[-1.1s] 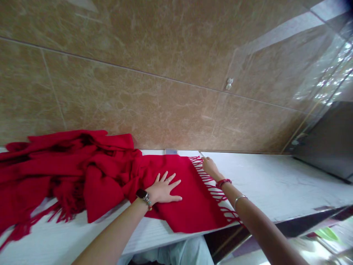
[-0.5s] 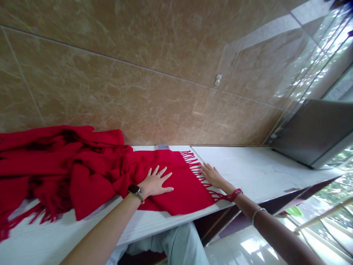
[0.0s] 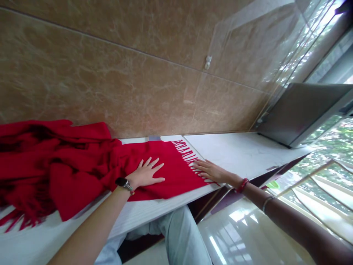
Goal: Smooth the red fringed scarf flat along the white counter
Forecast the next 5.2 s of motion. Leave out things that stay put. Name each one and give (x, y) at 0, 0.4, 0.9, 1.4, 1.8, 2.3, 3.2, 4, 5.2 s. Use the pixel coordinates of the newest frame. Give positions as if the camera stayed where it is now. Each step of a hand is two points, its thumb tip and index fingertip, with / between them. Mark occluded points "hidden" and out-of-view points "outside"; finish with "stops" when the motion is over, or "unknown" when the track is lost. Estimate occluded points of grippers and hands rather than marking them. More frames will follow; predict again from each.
right hand: (200, 174)/(192, 167) (208, 179)/(206, 184) (207, 174)/(201, 175) (203, 168)/(199, 172) (201, 172)/(196, 175) (202, 162)/(197, 164) (187, 154)/(183, 156) (193, 149)/(188, 150) (183, 147)/(178, 147)

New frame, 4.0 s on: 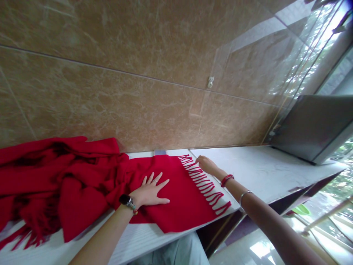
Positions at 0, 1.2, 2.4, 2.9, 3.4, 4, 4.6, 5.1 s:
right hand: (200, 164)/(195, 165) (190, 162)/(185, 162) (188, 158)/(182, 158) (192, 158)/(188, 158) (191, 158)/(185, 158) (191, 157)/(187, 158) (194, 158)/(189, 157) (179, 166)/(177, 159)

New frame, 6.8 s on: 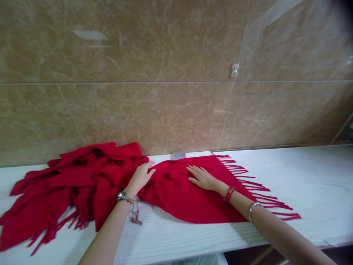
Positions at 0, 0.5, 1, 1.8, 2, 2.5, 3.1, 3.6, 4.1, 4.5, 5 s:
red fringed scarf: (168, 190) (173, 178) (173, 186) (179, 196) (181, 198) (172, 192) (177, 186) (175, 187) (174, 189) (169, 187) (174, 189)
left hand: (154, 168)/(155, 163) (159, 146)/(160, 143) (158, 192)/(159, 177) (176, 186)/(168, 171) (176, 196)/(171, 174) (146, 174)/(146, 163) (102, 180)/(110, 174) (111, 155)/(111, 154) (87, 193)/(84, 173) (61, 143)/(62, 138) (126, 183)/(133, 173)
right hand: (189, 179)/(186, 168) (192, 184)/(192, 169) (192, 182)/(192, 167) (197, 180)/(197, 169) (202, 185)/(202, 172) (206, 181)/(204, 169) (153, 223)/(141, 217) (157, 224)/(141, 229) (156, 227)/(145, 215) (157, 228)/(143, 219) (156, 229)/(143, 214)

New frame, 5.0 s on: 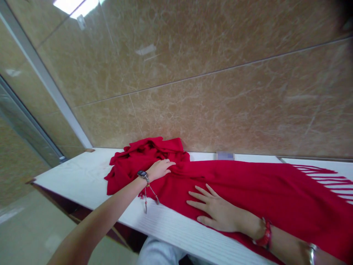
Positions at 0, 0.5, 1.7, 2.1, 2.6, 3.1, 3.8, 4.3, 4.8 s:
red fringed scarf: (218, 190) (214, 188) (209, 193) (213, 198) (210, 196) (213, 197) (202, 196) (194, 196) (190, 191)
left hand: (170, 171)/(176, 164) (174, 156)/(179, 150) (203, 164)/(202, 156) (199, 160)/(201, 157) (201, 157)/(203, 156) (200, 156)/(202, 155) (199, 167)/(200, 167) (187, 203)/(199, 210) unknown
right hand: (198, 222)/(186, 203) (198, 225)/(185, 209) (263, 164)/(263, 156) (266, 166)/(261, 158) (270, 165)/(261, 154) (279, 166)/(269, 161) (351, 178)/(322, 174) outside outside

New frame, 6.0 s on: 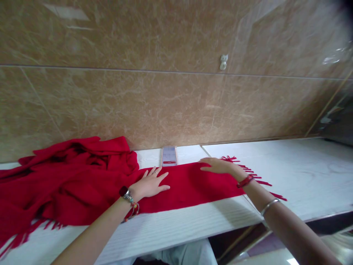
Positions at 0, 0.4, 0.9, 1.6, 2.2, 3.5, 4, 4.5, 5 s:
smartphone in pink case: (169, 155) (169, 155) (169, 155) (169, 155) (169, 155) (168, 155) (161, 140) stops
left hand: (169, 187)/(168, 174) (157, 171)/(158, 167) (152, 170)/(155, 170) (152, 170)/(155, 168) (168, 187)/(172, 178) (156, 170)/(156, 168) (147, 166)/(146, 166) (147, 167)/(144, 164) (168, 183)/(170, 173)
right hand: (201, 169)/(196, 163) (193, 164)/(191, 162) (194, 163)/(193, 164) (195, 163)/(193, 163) (192, 163)/(189, 161) (155, 158)/(162, 148) (157, 148)/(168, 131) (154, 145)/(164, 132) (181, 171)/(177, 159)

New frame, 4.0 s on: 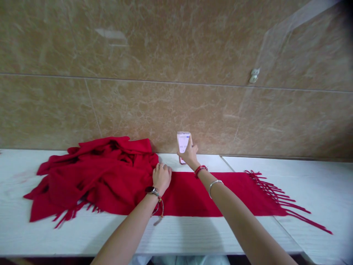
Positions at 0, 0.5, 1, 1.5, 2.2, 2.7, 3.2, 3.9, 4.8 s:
red fringed scarf: (168, 194) (168, 196) (167, 193) (169, 183) (171, 178) (172, 181) (172, 183) (172, 185) (169, 184)
left hand: (170, 168)/(168, 168) (169, 169)/(166, 166) (191, 188)/(193, 179) (193, 189)/(194, 177) (188, 187)/(196, 184) (187, 180)/(188, 181) (192, 193)/(192, 190) (189, 200)/(192, 202) (195, 198)/(196, 183)
right hand: (179, 152)/(191, 137) (175, 149)/(187, 138) (204, 178)/(200, 165) (220, 187)/(214, 176) (223, 189)/(214, 182) (220, 188)/(213, 182) (226, 187)/(223, 189) (231, 194)/(231, 196) (221, 189)/(213, 176)

